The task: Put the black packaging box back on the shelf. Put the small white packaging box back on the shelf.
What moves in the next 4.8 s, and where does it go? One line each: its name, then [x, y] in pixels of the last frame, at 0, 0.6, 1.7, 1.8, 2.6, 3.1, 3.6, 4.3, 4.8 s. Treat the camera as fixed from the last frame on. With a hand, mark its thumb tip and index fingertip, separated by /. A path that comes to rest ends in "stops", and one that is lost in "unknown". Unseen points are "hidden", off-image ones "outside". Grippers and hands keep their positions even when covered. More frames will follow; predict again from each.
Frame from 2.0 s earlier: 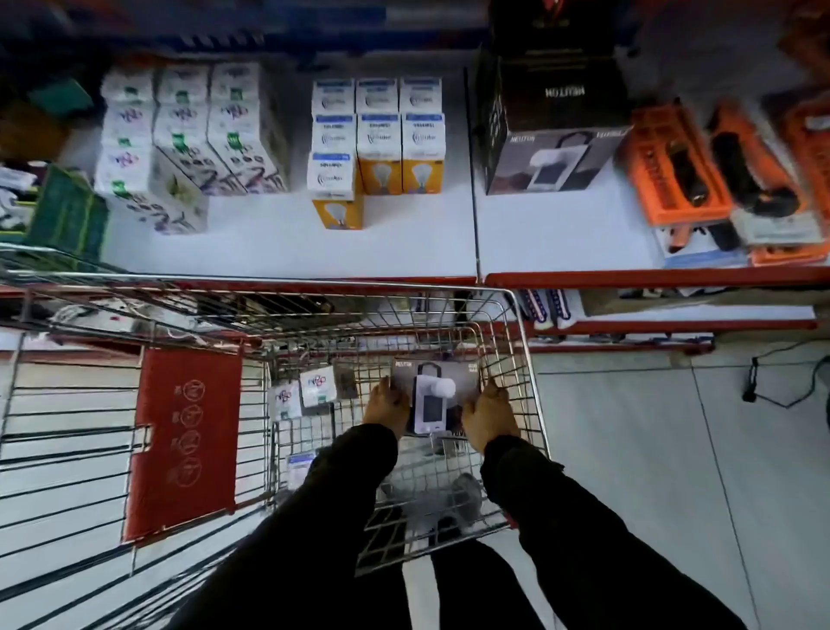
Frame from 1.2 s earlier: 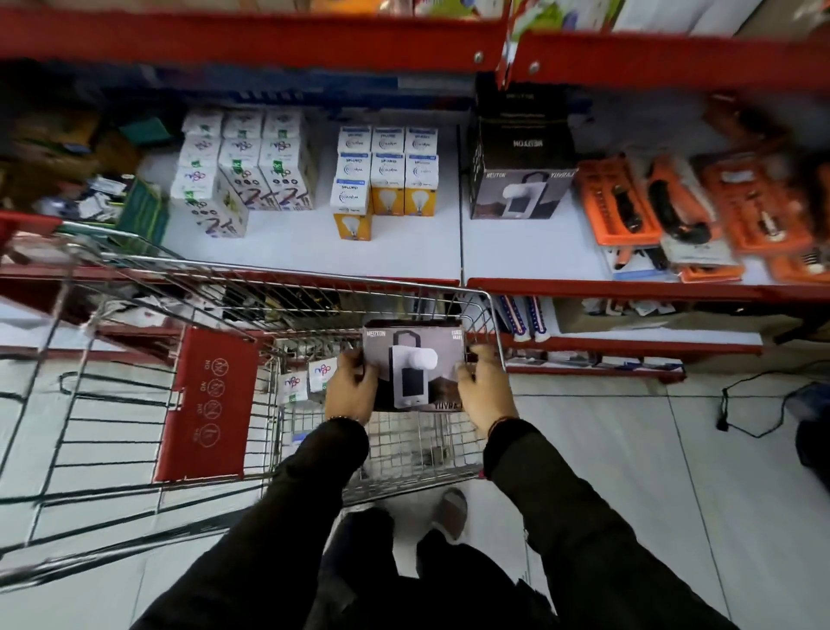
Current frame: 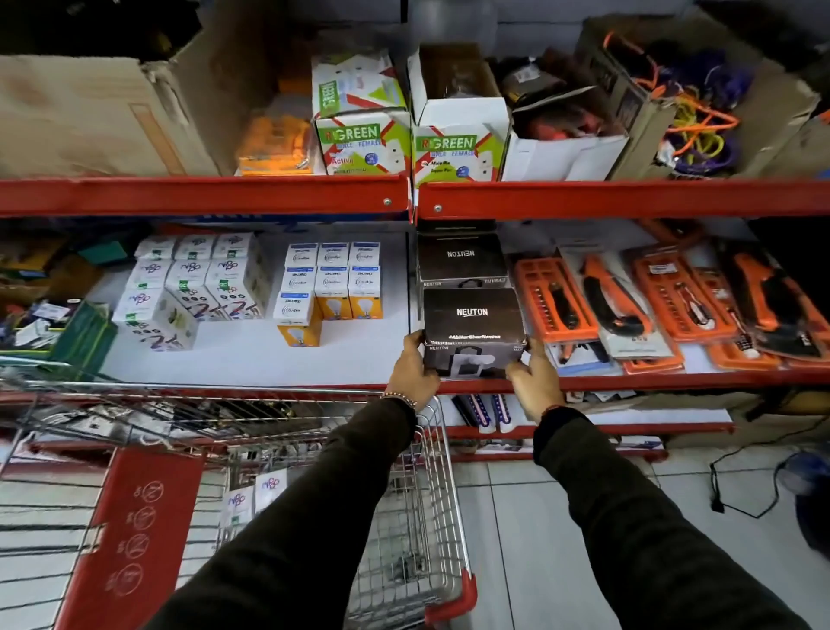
small white box with green label: [240, 507] [240, 507] [250, 499] [250, 502] [199, 470] [159, 388] [184, 322] [186, 341] [183, 320]
small white box with green label: [271, 490] [271, 490] [260, 489] [262, 490] [232, 470] [203, 375] [225, 319] [223, 338] [227, 320]
left hand: [428, 376]/[423, 334] [396, 391]/[395, 359] [236, 525]/[237, 477] [232, 516]/[240, 484] [173, 489]/[191, 436] [128, 400]/[148, 349] [148, 328]/[169, 297] [156, 358]/[175, 316] [178, 455]/[195, 424]
right hand: [509, 367]/[515, 334] [503, 397]/[526, 368] [275, 496]/[261, 459] [277, 491]/[265, 459] [222, 501]/[225, 446] [177, 400]/[189, 340] [215, 338]/[211, 294] [218, 355]/[206, 320] [229, 459]/[227, 425]

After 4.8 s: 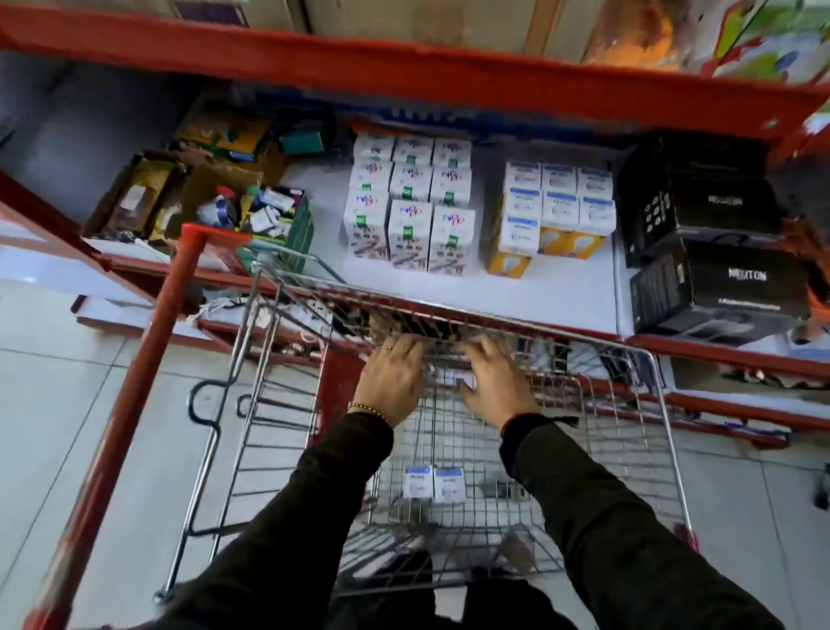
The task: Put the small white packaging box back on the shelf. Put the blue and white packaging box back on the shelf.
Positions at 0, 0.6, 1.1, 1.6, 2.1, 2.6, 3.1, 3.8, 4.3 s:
blue and white bulb box: [418, 482] [424, 484] [443, 455] [517, 402] [607, 292] [578, 261] [584, 254] [556, 254] [556, 252]
blue and white bulb box: [449, 485] [446, 487] [478, 469] [563, 414] [643, 301] [603, 266] [612, 264] [602, 256] [595, 256]
left hand: [417, 371]/[427, 343] [415, 498]/[421, 467] [429, 469]/[438, 443] [505, 410]/[514, 386] [590, 302]/[604, 264] [567, 268]/[574, 235] [582, 271]/[567, 266] [564, 248]/[550, 271] [561, 242]/[547, 270]
right hand: [460, 383]/[456, 350] [456, 487]/[447, 457] [476, 490]/[477, 450] [553, 440]/[557, 392] [631, 327]/[638, 275] [612, 278]/[603, 237] [621, 270]/[639, 255] [603, 258]/[599, 266] [603, 245]/[591, 262]

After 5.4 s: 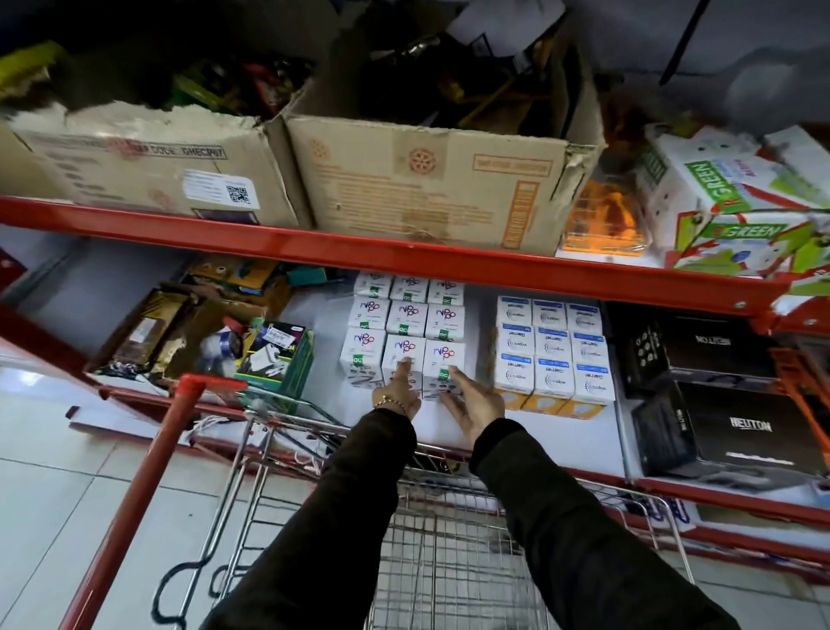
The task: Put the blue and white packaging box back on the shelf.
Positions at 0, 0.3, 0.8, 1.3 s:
left hand: [408, 360]/[406, 380] [408, 354]/[404, 375] [432, 377]/[434, 406] [652, 442]/[633, 437]
right hand: [446, 371]/[448, 377] [444, 364]/[444, 369] [491, 392]/[488, 396] [790, 517]/[797, 503]

